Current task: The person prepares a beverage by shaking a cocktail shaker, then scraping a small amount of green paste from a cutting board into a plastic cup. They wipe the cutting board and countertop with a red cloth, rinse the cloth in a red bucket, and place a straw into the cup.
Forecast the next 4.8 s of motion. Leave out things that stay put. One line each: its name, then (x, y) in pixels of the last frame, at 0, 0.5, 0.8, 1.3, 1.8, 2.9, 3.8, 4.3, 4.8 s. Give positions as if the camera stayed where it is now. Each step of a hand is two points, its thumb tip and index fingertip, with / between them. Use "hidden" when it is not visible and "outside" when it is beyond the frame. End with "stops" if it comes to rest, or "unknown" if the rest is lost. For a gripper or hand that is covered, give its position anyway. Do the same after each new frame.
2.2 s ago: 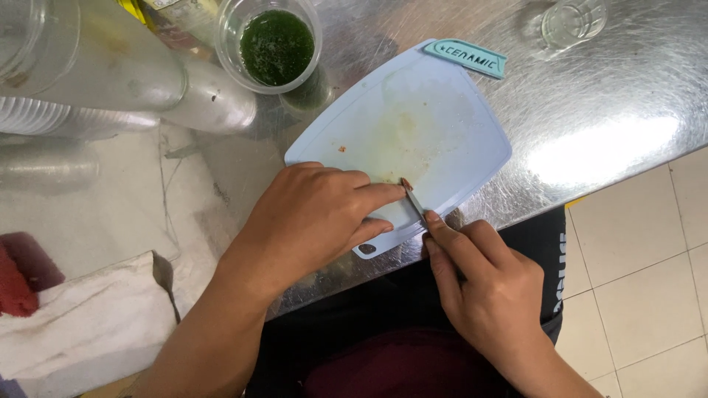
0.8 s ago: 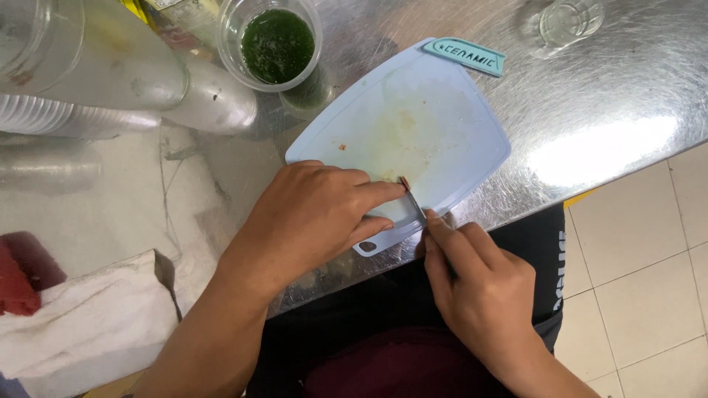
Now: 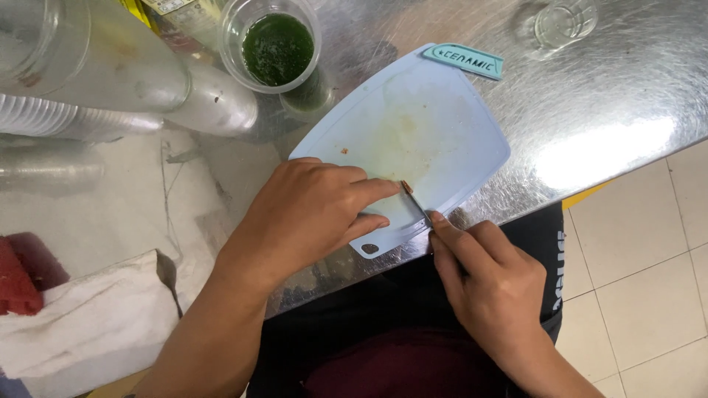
teal-handled knife: (427, 219) (451, 219) (439, 224) (441, 212) (441, 212) (443, 214) (408, 76) (387, 63) (414, 45)
small reddish-brown food piece: (406, 187) (406, 187) (406, 187) (406, 187) (406, 187) (405, 195) (293, 42) (299, 55) (312, 54)
left hand: (384, 222)/(393, 187) (385, 224)/(392, 192) (384, 221)/(388, 195) (396, 220)/(406, 179) (399, 222)/(396, 192) (393, 215)/(395, 193) (317, 108)/(164, 18) (314, 93)/(192, 4) (314, 96)/(195, 7)
right hand: (437, 233)/(436, 217) (447, 229)/(453, 205) (442, 237)/(447, 218) (455, 222)/(453, 210) (450, 226)/(447, 211) (447, 223)/(453, 213) (394, 94)/(393, 71) (397, 59)/(385, 58) (425, 50)/(416, 41)

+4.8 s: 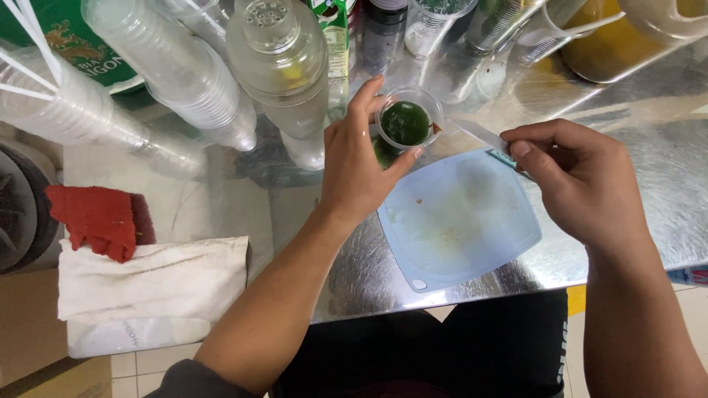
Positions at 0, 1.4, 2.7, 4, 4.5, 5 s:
teal-handled knife: (496, 142) (515, 147) (487, 207) stops
plastic cup of green drink: (407, 121) (420, 134) (408, 127) (406, 121) (468, 78) (462, 87)
left hand: (419, 154)/(379, 83) (434, 163)/(394, 89) (417, 159)/(377, 72) (400, 164)/(373, 75) (405, 169)/(378, 79) (403, 156)/(372, 78)
right hand: (513, 146)/(506, 139) (539, 150)/(527, 146) (588, 141)/(601, 120) (382, 161)/(377, 53) (485, 92)/outside (462, 122)/(431, 14)

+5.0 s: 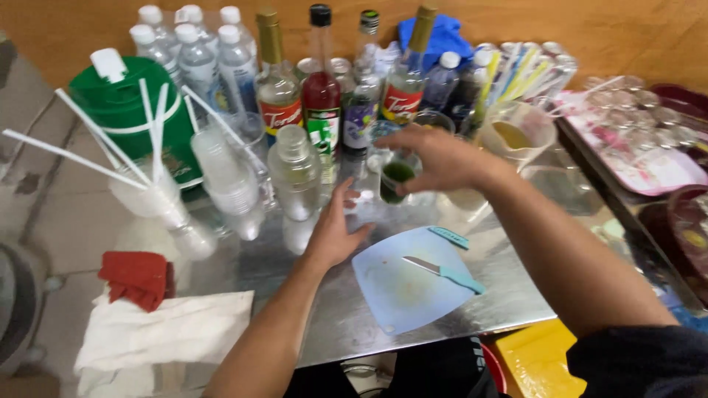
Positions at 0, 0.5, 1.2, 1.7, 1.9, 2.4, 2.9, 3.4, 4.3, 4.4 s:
plastic cup of green drink: (397, 178) (373, 199) (362, 205) (364, 201) (365, 201) (377, 201) (381, 200) (530, 203) hidden hidden
white wrapped straw: (159, 130) (159, 130) (149, 133) (143, 110) (170, 70) (422, 130) (400, 159) (400, 159) hidden hidden
left hand: (371, 226)/(349, 179) (378, 228)/(353, 179) (364, 220)/(354, 192) (363, 221)/(353, 176) (364, 221)/(354, 177) (371, 219)/(360, 181) (362, 219)/(353, 181) (374, 223)/(363, 190) (357, 244)/(356, 211) (358, 245)/(353, 209)
right hand: (398, 194)/(376, 145) (367, 188)/(355, 148) (145, 136)/(156, 136) (133, 103)/(128, 94) (170, 59)/(158, 43) (450, 109)/(442, 93) (369, 219)/(380, 163) (512, 213)/(545, 164) (529, 125)/(562, 105) (532, 124)/(561, 101)

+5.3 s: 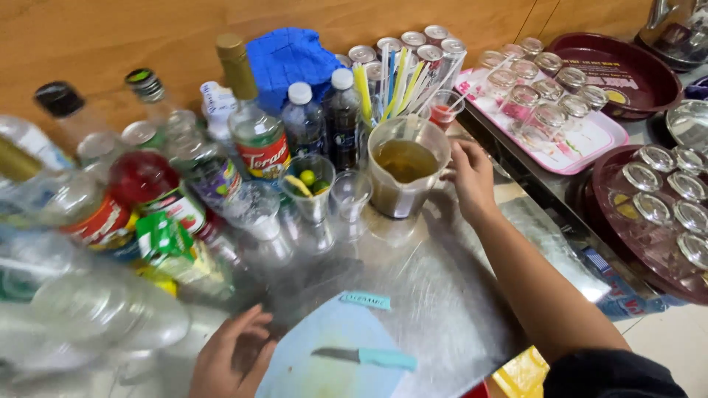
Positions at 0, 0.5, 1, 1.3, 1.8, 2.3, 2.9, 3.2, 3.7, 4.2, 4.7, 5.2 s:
teal-handled knife: (364, 357) (364, 357) (376, 344) (440, 301) (429, 310) (382, 305) (366, 289) (367, 283) (428, 308) (482, 313) (463, 294) (443, 254)
teal blade cover marked CERAMIC: (365, 301) (365, 301) (365, 301) (365, 301) (365, 301) (365, 301) (344, 286) (348, 280) (389, 234) (424, 338) (413, 293) (414, 277)
left hand: (271, 340)/(259, 302) (277, 357)/(279, 320) (273, 351)/(275, 319) (275, 347)/(275, 317) (275, 346)/(277, 318) (276, 348)/(278, 319) (276, 347)/(278, 321) (276, 347)/(279, 321) (277, 348)/(278, 322) (281, 348)/(283, 322) stops
right hand: (454, 142)/(445, 146) (361, 347)/(357, 314) (393, 359)/(388, 345) (452, 314)/(445, 301) (434, 324)/(436, 310) (372, 324)/(370, 284) (337, 299)/(340, 286) (341, 289)/(348, 280) (395, 249)/(379, 217) (483, 325)/(488, 319) (448, 316)/(445, 300) (391, 305)/(391, 265)

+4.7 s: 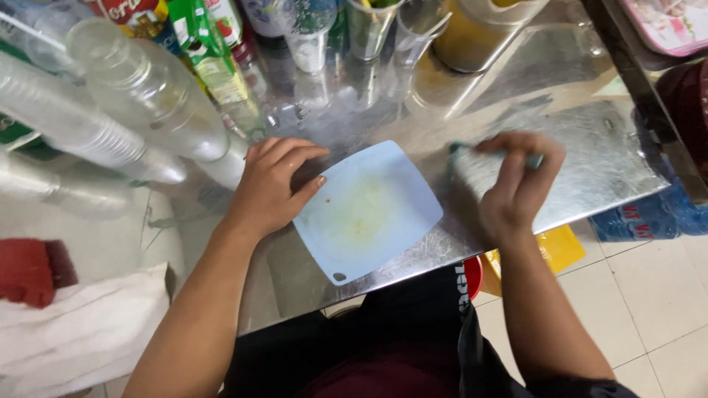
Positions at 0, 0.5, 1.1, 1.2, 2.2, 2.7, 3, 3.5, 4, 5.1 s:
teal-handled knife: (520, 157) (499, 123) stops
red cloth: (24, 272) (24, 272) (24, 272) (24, 272) (162, 247) (293, 126) (401, 117) (609, 254) (516, 281) (509, 289)
left hand: (320, 178)/(326, 153) (317, 176)/(324, 147) (193, 268)/(181, 225) (53, 292)/(11, 264) (46, 316)/outside (273, 270)/(264, 238) (332, 271)/(330, 242) (555, 322)/(550, 276) (524, 279)/(517, 271) (507, 277)/(500, 281)
right hand: (518, 158)/(515, 145) (444, 152)/(457, 105) (290, 248)/(276, 208) (209, 284)/(173, 251) (204, 227)/(180, 238) (334, 118)/(308, 118) (436, 117)/(419, 109) (630, 278)/(636, 274) (526, 293)/(526, 286) (497, 317)/(502, 317)

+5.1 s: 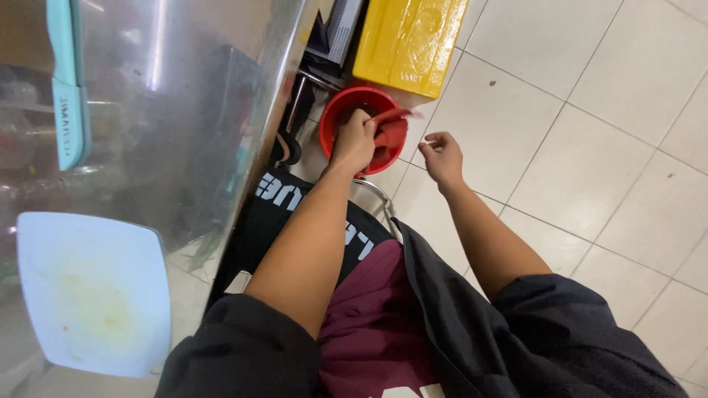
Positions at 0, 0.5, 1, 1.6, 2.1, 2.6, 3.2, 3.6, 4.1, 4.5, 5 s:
red cloth: (388, 129) (370, 137) (386, 126) (376, 150) (368, 138) (369, 139) (372, 147) (380, 145) (424, 139) (372, 185) (389, 177)
left hand: (374, 123)/(376, 129) (381, 147)/(381, 146) (370, 155)/(389, 148) (367, 161)/(364, 159) (361, 127)/(357, 124) (369, 129)/(358, 119) (339, 126)/(342, 125) (332, 120)/(332, 121) (389, 170)/(393, 144) (391, 187)/(355, 122) (347, 132)/(347, 126)
right hand: (421, 144)/(428, 138) (357, 160)/(359, 156) (366, 156)/(367, 141) (385, 141)/(384, 129) (421, 126)/(436, 118) (374, 154)/(382, 154) (395, 151)/(404, 131) (428, 135)/(428, 132) (480, 76)/(464, 87) (416, 87)/(410, 92) (435, 89)/(433, 110)

